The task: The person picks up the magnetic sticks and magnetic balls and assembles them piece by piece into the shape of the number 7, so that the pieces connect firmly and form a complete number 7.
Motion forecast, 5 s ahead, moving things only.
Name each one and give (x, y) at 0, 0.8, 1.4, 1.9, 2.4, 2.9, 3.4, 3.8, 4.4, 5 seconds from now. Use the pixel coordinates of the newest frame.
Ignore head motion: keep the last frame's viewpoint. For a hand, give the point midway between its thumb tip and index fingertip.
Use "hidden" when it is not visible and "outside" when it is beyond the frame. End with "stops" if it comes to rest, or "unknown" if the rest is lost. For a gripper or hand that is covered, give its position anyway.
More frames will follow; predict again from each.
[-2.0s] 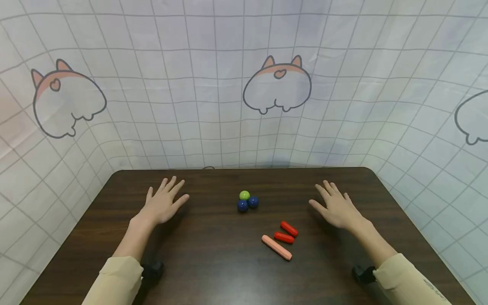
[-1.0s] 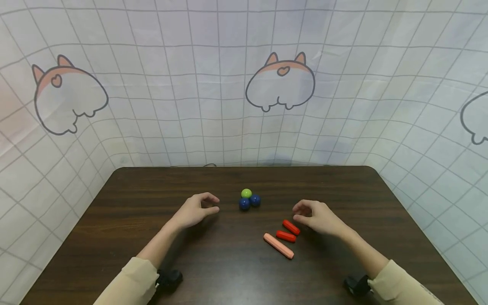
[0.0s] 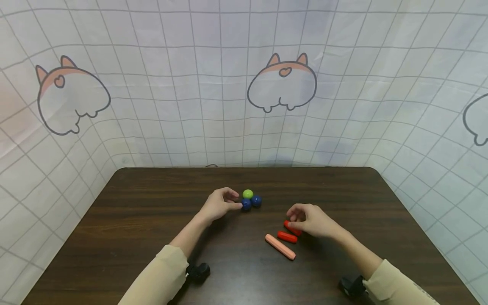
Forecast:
blue magnetic ball: (246, 205) (246, 203) (247, 204) (244, 204) (242, 206) (240, 209) (239, 213) stops
short red magnetic stick: (292, 228) (292, 227) (291, 228) (292, 225) (289, 220) (281, 217) (273, 214) (267, 213) (258, 215) (252, 217)
left hand: (240, 199) (245, 199) (245, 200) (244, 201) (243, 203) (242, 206) (241, 209) (240, 211) stops
right hand: (285, 218) (288, 224) (289, 225) (289, 222) (287, 217) (281, 215) (274, 212) (267, 211) (259, 212) (253, 212)

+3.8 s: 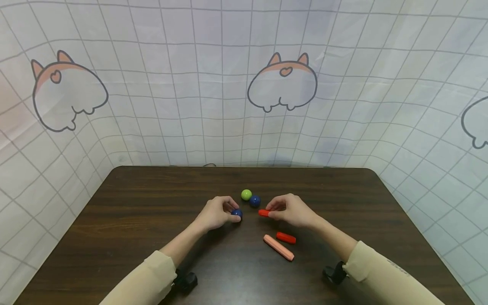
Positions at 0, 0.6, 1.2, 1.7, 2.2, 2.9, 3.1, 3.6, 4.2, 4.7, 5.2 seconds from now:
blue magnetic ball: (255, 202) (255, 202) (255, 202) (255, 202) (255, 202) (255, 201) (255, 200) (255, 201) (259, 199) (263, 199) (266, 202)
short red magnetic stick: (266, 213) (257, 216) (251, 217) (251, 217) (251, 216) (249, 215) (248, 214) (246, 212) (246, 210) stops
right hand: (266, 211) (258, 213) (252, 212) (252, 213) (255, 206) (253, 197) (252, 197) (252, 197) (255, 196) (260, 196) (265, 199)

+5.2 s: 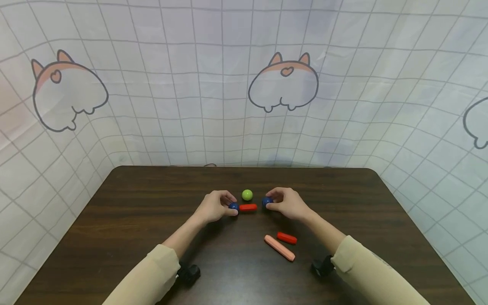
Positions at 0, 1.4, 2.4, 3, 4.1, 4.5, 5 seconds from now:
right hand: (265, 199) (264, 202) (280, 220) (281, 229) (282, 231) stops

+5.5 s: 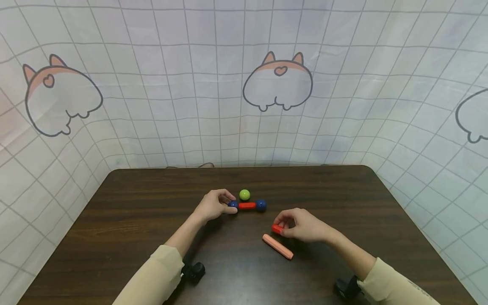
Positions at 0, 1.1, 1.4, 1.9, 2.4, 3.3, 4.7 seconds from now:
short red magnetic stick: (281, 231) (248, 240) (242, 246) (236, 252) (233, 257) (229, 259) (230, 260)
right hand: (276, 227) (246, 236) (240, 242) (235, 248) (231, 251) (230, 251) (269, 237)

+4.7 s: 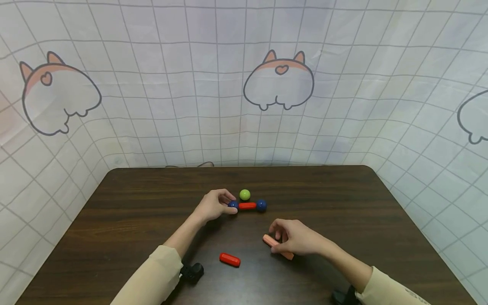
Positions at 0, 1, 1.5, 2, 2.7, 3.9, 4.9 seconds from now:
long pink magnetic stick: (278, 247) (276, 244) (274, 237) (272, 232) (268, 228) (257, 224) (255, 222)
right hand: (269, 237) (269, 239) (268, 230) (267, 224) (265, 219) (256, 216) (254, 216)

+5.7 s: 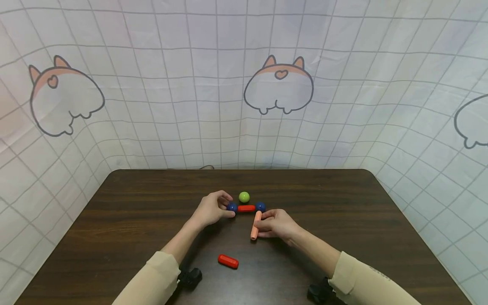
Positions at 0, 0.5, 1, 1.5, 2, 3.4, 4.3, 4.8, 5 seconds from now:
short red magnetic stick: (228, 261) (228, 261) (228, 261) (230, 261) (231, 261) (242, 249) (248, 248) stops
left hand: (233, 204) (232, 218) (235, 244) (236, 257) (235, 258) (248, 242) (252, 241) stops

